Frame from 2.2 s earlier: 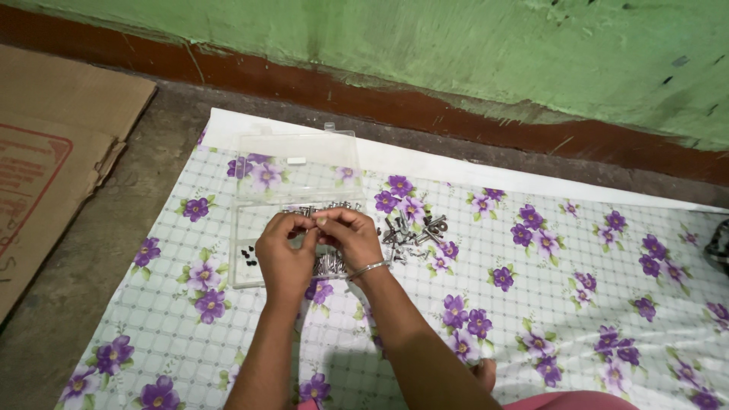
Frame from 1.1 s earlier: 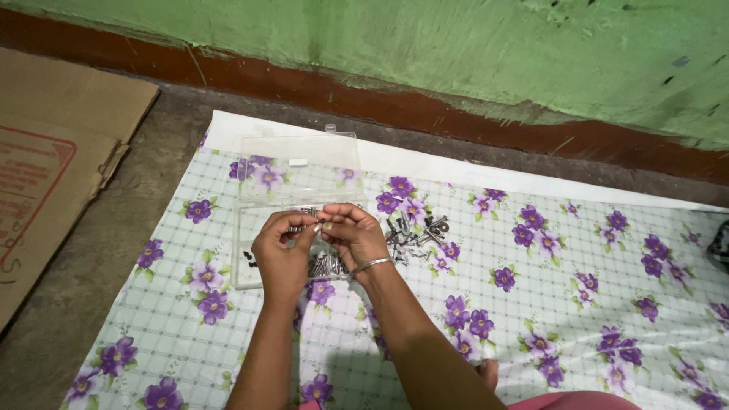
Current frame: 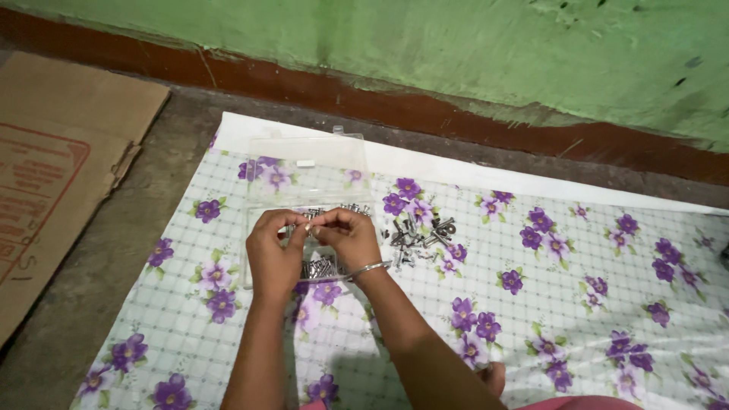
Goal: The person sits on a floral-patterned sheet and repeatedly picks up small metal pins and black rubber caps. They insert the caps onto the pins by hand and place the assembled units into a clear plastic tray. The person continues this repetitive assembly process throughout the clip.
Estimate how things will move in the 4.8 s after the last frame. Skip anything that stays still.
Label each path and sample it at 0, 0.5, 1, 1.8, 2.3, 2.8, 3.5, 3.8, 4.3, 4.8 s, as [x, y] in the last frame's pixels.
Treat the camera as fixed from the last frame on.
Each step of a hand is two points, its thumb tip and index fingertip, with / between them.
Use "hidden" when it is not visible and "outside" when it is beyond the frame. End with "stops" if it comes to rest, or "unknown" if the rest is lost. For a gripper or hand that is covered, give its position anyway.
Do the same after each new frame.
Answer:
small black screw-like pin: [309, 224] [279, 247] [269, 258] [273, 259] hidden hidden hidden hidden hidden hidden
small black screw-like pin: hidden hidden hidden hidden hidden hidden hidden [388, 212] [314, 219] [322, 224]
left hand: [303, 226]/[301, 220] [273, 247]/[268, 248] [260, 258]/[259, 260] [264, 257]/[264, 259] [344, 242]/[345, 225] [390, 240]/[398, 229] [403, 236]/[404, 226] [386, 218]/[385, 211] [309, 228]/[307, 221] [317, 231]/[317, 222]
right hand: [317, 231]/[316, 225] [288, 245]/[284, 242] [275, 266]/[274, 262] [281, 267]/[278, 259] [358, 224]/[352, 219] [419, 238]/[412, 233] [412, 228]/[413, 228] [395, 215]/[396, 210] [322, 225]/[320, 217] [330, 226]/[326, 216]

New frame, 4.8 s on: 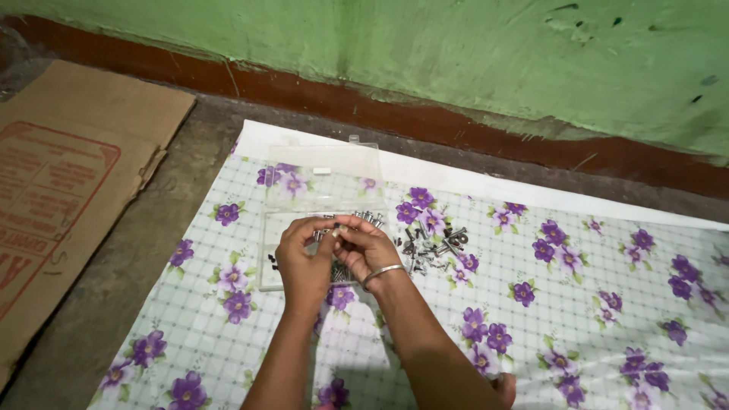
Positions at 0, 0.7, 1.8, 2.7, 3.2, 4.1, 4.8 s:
right hand: [344, 229]/[339, 219] [343, 225]/[339, 227] [343, 230]/[333, 226] [344, 232]/[334, 228] [344, 230]/[333, 228] [343, 229]/[323, 225] [346, 230]/[331, 226]

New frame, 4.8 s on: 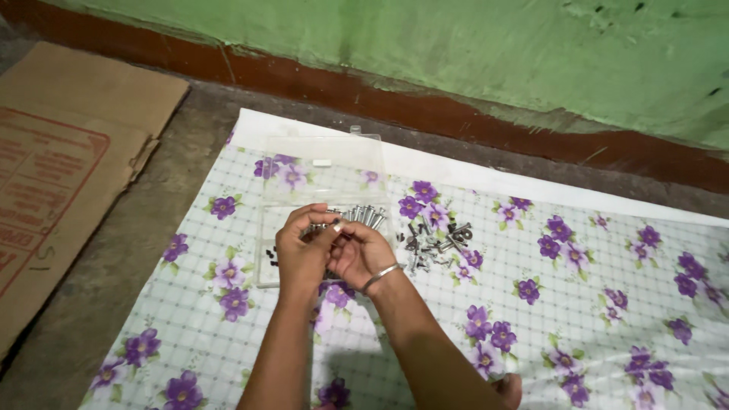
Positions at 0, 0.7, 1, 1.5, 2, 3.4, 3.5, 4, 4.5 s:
right hand: [346, 226]/[330, 221] [346, 220]/[343, 224] [345, 222]/[341, 224] [344, 217]/[341, 216] stops

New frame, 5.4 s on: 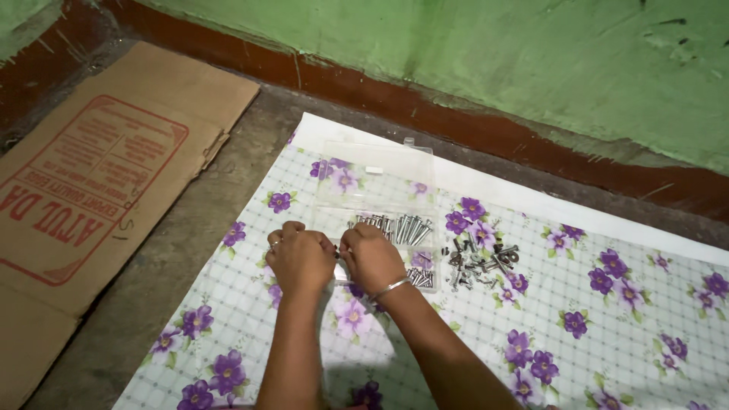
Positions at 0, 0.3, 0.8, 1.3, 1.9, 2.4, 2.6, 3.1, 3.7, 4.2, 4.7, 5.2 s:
small black screw-like pin: hidden hidden hidden hidden hidden [463, 262] [462, 265] [437, 229] [398, 222] stops
left hand: [327, 247]/[329, 249] [331, 250]/[333, 251] [330, 248]/[333, 250] [355, 236]/[360, 235] [456, 265]/[461, 261] [450, 264]/[460, 264] [455, 266]/[461, 263] [429, 236]/[430, 229] [394, 231]/[393, 224] stops
right hand: [344, 251]/[346, 248] [340, 251]/[344, 252] [344, 255]/[346, 254] [387, 234]/[388, 230] [474, 258]/[473, 254] [474, 263]/[469, 260] [469, 267]/[469, 265] [442, 235]/[439, 230] [403, 230]/[404, 221] stops

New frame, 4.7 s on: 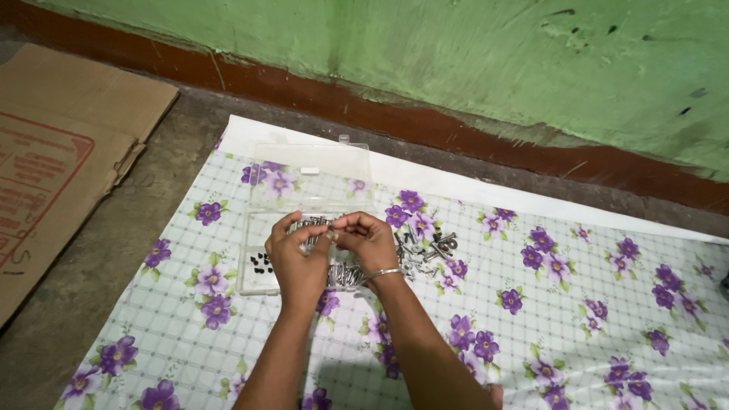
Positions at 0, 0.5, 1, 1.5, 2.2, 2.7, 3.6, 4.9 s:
right hand: [336, 237]/[335, 226] [337, 237]/[336, 225] [340, 231]/[338, 224] [341, 228]/[345, 218] stops

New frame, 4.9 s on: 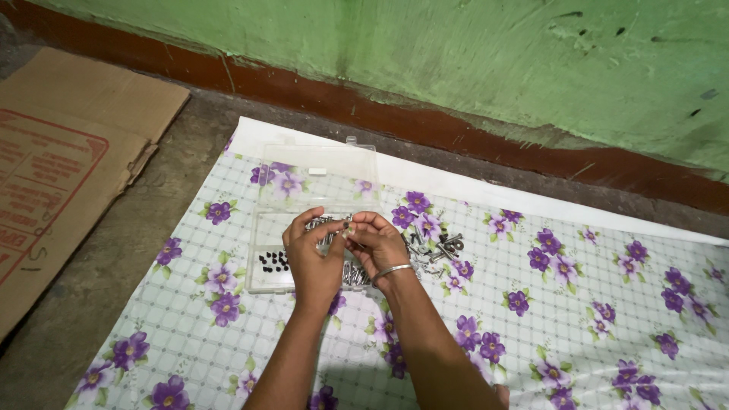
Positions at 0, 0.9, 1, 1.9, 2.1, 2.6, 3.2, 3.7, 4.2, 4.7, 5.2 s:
small black screw-like pin: [346, 224] [346, 225] [346, 226] [342, 230] [311, 233] hidden hidden hidden hidden hidden hidden
left hand: [341, 238]/[343, 226] [343, 237]/[344, 224] [342, 237]/[343, 226] [337, 239]/[337, 230] [306, 239]/[308, 231] [256, 260]/[253, 261] [258, 271]/[249, 266] [262, 274]/[249, 269] [260, 271]/[248, 268] [253, 261]/[251, 268] [254, 262]/[254, 266]
right hand: [352, 230]/[356, 219] [352, 231]/[356, 220] [353, 231]/[357, 221] [349, 234]/[353, 223] [341, 234]/[342, 227] [289, 267]/[288, 264] [297, 279]/[287, 284] [297, 280]/[276, 282] [284, 275]/[272, 285] [274, 303]/[272, 291] [283, 299]/[278, 286]

